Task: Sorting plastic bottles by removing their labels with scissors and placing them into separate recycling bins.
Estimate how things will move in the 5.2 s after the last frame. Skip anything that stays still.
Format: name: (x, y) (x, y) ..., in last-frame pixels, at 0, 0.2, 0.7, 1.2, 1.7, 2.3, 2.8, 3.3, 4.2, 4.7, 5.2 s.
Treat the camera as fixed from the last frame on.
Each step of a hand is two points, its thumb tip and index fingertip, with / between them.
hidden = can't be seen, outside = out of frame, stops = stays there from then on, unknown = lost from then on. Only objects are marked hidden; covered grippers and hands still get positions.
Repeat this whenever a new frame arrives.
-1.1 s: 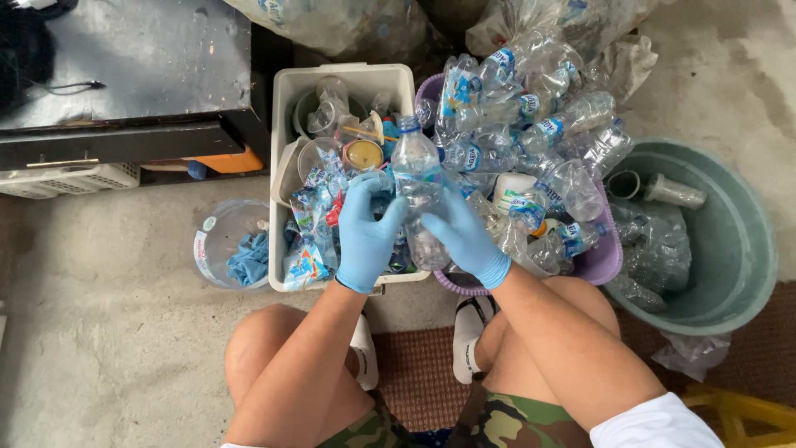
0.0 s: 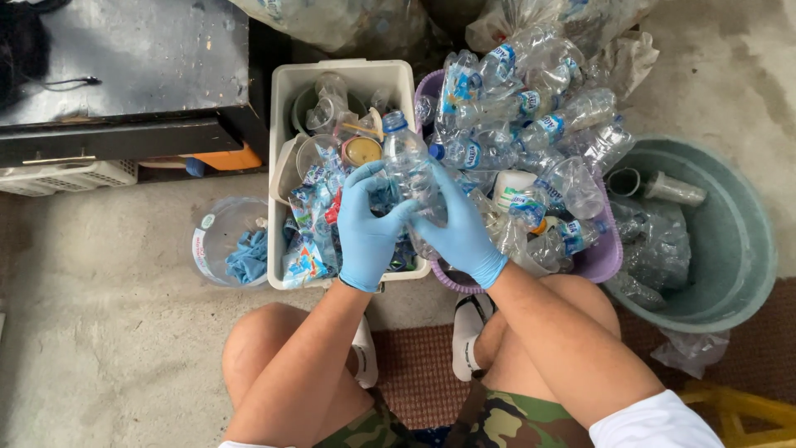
clear plastic bottle with blue neck ring: (413, 187) (412, 187) (423, 190) (422, 198) (423, 201) (429, 190) (427, 186) (561, 141) (669, 284) (658, 265) (658, 265)
blue plastic bottle label: (400, 182) (396, 182) (382, 180) (381, 181) (367, 178) (336, 172) (336, 169) hidden hidden hidden hidden
left hand: (405, 191)/(386, 181) (394, 184)/(382, 184) (387, 184)/(383, 187) (396, 182)/(388, 185) (383, 180)/(375, 183) (338, 185)/(326, 169) (346, 173)/(339, 166) (422, 217)/(421, 206) (479, 167)/(484, 161) (444, 150)/(459, 154) (430, 151)/(420, 174)
right hand: (409, 214)/(425, 159) (408, 217)/(428, 157) (410, 213)/(434, 156) (397, 233)/(426, 175) (409, 225)/(426, 169) (431, 196)/(434, 159) (427, 195)/(433, 160) (550, 146)/(568, 119) (685, 276)/(671, 285) (676, 243)/(677, 252) (530, 198)/(553, 196)

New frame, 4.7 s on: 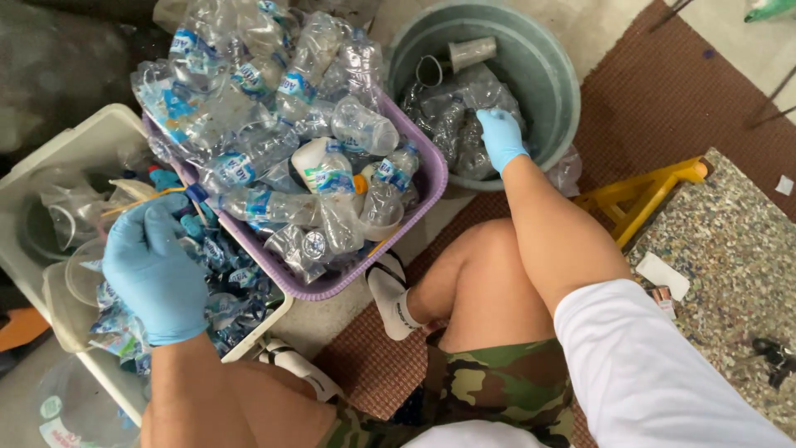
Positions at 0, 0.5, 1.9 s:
clear plastic bottle with blue AQUA label: (337, 203) (337, 203) (176, 268)
left hand: (147, 215)/(175, 204) (127, 230)/(138, 260) (127, 331)/(101, 305)
right hand: (480, 113)/(486, 119) (302, 182)/(337, 155) (135, 282)/(113, 260)

